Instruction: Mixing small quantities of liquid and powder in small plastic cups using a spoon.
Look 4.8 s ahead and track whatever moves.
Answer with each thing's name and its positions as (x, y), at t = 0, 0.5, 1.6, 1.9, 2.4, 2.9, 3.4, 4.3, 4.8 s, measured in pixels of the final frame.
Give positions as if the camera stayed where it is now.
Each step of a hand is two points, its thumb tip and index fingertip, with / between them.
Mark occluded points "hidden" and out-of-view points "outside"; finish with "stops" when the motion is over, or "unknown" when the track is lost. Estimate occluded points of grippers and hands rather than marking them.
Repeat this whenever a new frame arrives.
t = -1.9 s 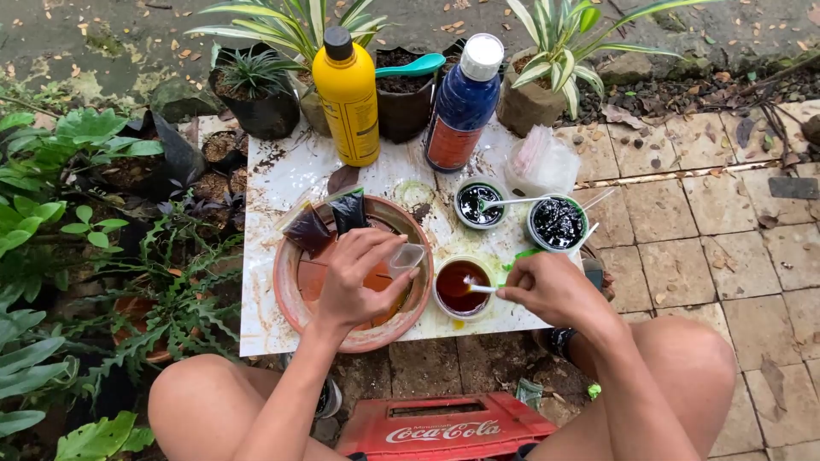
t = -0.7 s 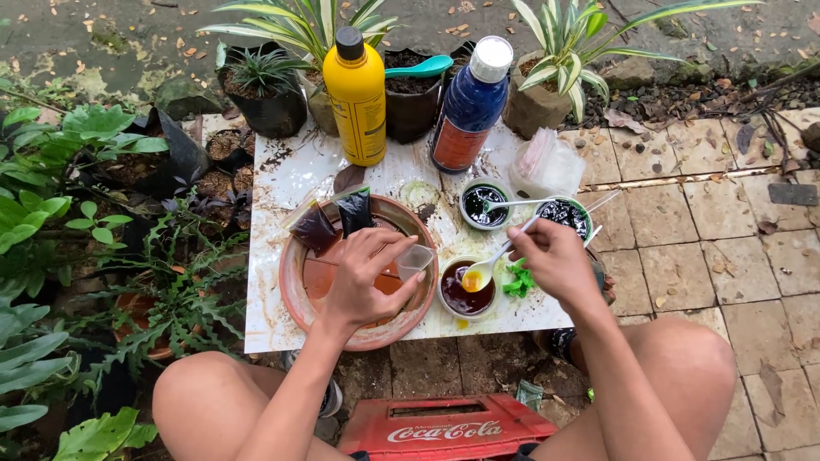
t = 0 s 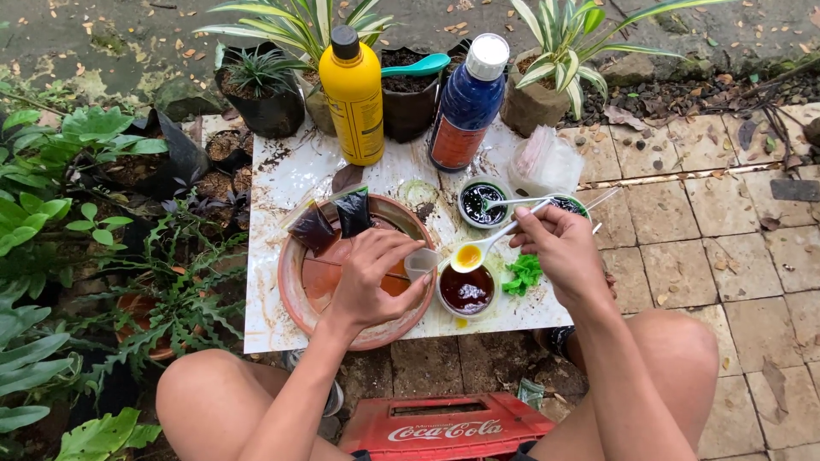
white plastic spoon: (495, 238) (461, 232) (502, 231) (494, 250) (486, 263) (487, 263) (498, 249) (452, 241) (479, 223)
left hand: (428, 277)/(424, 247) (429, 280)/(423, 249) (412, 261)/(415, 255) (422, 267)/(417, 244) (426, 273)/(414, 246) stops
right hand: (518, 209)/(514, 220) (479, 213)/(477, 212) (527, 211)/(526, 212) (509, 230)/(510, 232) (497, 243)/(496, 248) (500, 242)/(499, 248) (521, 221)/(518, 231) (462, 234)/(460, 227) (510, 208)/(505, 208)

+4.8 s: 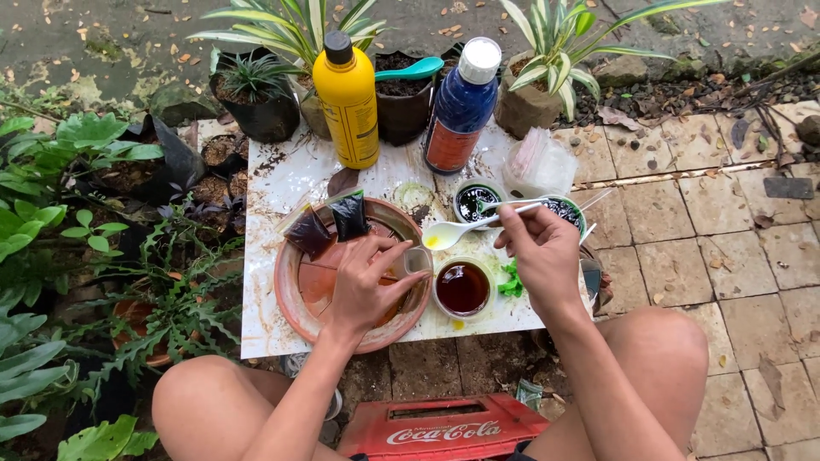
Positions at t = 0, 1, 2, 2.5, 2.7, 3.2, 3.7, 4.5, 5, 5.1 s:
white plastic spoon: (474, 225) (501, 277) (509, 279) (495, 269) (493, 269) (502, 270) (501, 267) (492, 273) stops
left hand: (426, 273)/(410, 246) (423, 273)/(417, 253) (410, 277)/(419, 259) (420, 275)/(420, 251) (419, 279)/(419, 254) (421, 275)/(413, 247) (430, 279)/(414, 254) (428, 284)/(409, 261) stops
right hand: (505, 210)/(500, 210) (513, 272)/(510, 271) (519, 280)/(518, 274) (505, 267)/(504, 263) (504, 268)/(503, 264) (513, 262)/(511, 266) (523, 258)/(518, 260) (514, 260)/(507, 267) (512, 261)/(507, 266) (517, 259)/(512, 263)

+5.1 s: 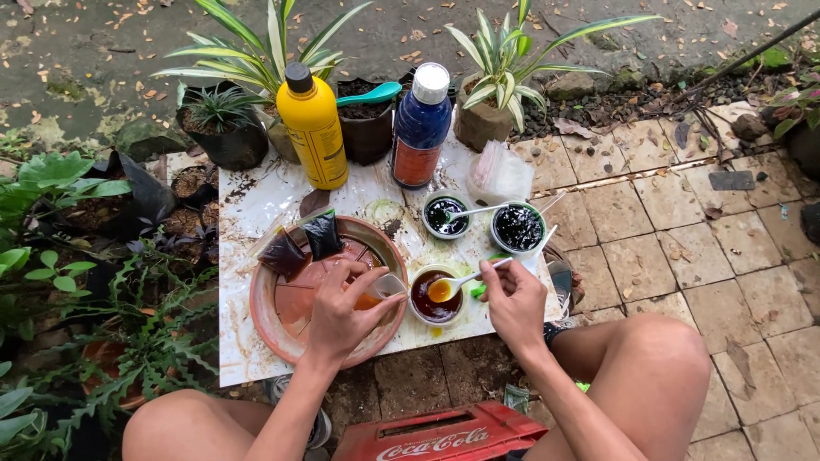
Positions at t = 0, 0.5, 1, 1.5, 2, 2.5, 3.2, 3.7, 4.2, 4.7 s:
white plastic spoon: (466, 278) (477, 268) (470, 260) (435, 267) (425, 280) (465, 260) (471, 271) (473, 265) (459, 279) (462, 280)
small clear plastic pouch: (383, 288) (387, 285) (390, 285) (394, 283) (394, 282) (397, 281) (378, 270) (381, 276) (383, 282) (383, 286)
left hand: (401, 295)/(385, 274) (401, 291)/(384, 264) (405, 291)/(386, 260) (411, 292)/(389, 255) (411, 289)/(391, 257) (412, 293)/(392, 260) (385, 278)/(378, 256) (394, 283)/(376, 256) (397, 287)/(381, 264) (400, 288)/(385, 270)
right hand: (484, 264)/(480, 268) (507, 254)/(503, 257) (500, 247)/(494, 252) (457, 261)/(453, 260) (434, 279)/(425, 272) (493, 260)/(486, 255) (494, 260)/(488, 266) (497, 253)/(492, 256) (478, 261)/(475, 269) (475, 267)/(473, 273)

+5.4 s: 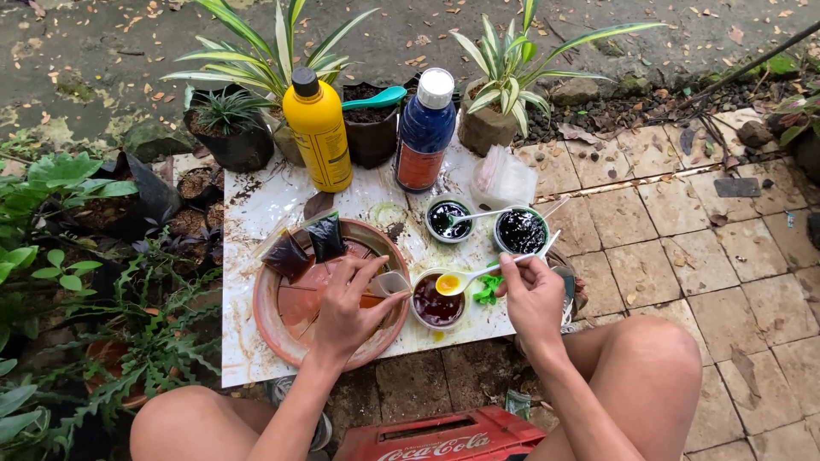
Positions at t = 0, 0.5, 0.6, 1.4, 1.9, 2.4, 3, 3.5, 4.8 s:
white plastic spoon: (479, 273) (469, 262) (462, 260) (471, 256) (476, 263) (469, 266) (462, 277) (459, 280) (450, 284)
small clear plastic pouch: (387, 286) (390, 285) (390, 283) (388, 281) (372, 268) (369, 267) (373, 270) (379, 275) (384, 276)
left hand: (404, 291)/(387, 259) (407, 291)/(387, 256) (407, 291)/(388, 255) (406, 289)/(384, 254) (384, 270)/(352, 240) (383, 273)/(349, 239) (391, 279)/(357, 243) (394, 281)/(370, 248) (397, 281)/(379, 252)
right hand: (505, 257)/(499, 262) (499, 249)/(494, 253) (494, 248)/(487, 254) (502, 251)/(496, 251) (503, 253)/(499, 256) (492, 254)/(489, 258) (481, 260)/(477, 264) (470, 267)/(467, 272) (447, 277)/(446, 278)

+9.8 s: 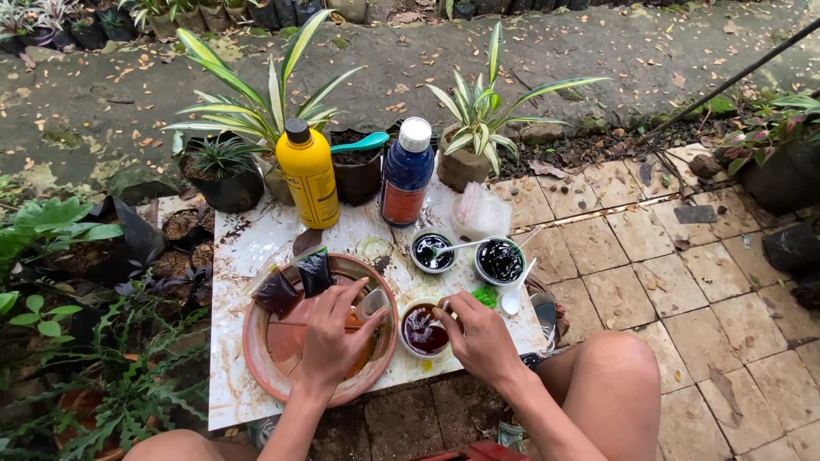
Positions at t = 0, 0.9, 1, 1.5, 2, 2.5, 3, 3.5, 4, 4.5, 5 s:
white plastic spoon: (439, 315) (433, 310) (432, 310) (430, 310) (434, 311) (442, 306) (452, 298) (452, 299) (451, 299) stops
left hand: (384, 312)/(366, 280) (386, 314)/(367, 281) (386, 314)/(368, 281) (386, 314)/(369, 282) (386, 315)/(366, 280) (387, 315)/(367, 281) (380, 317)/(360, 285) (368, 311)/(360, 283) (373, 311)/(365, 282) (382, 316)/(360, 277) (386, 321)/(364, 280)
right hand: (437, 313)/(442, 316) (433, 314)/(433, 301) (433, 313)/(431, 301) (434, 314)/(432, 302) (433, 314)/(432, 304) (441, 310)/(441, 303) (459, 293)/(459, 290) (464, 292)/(464, 289) (469, 288)/(466, 290) (466, 288)/(462, 292) (462, 289)/(459, 297)

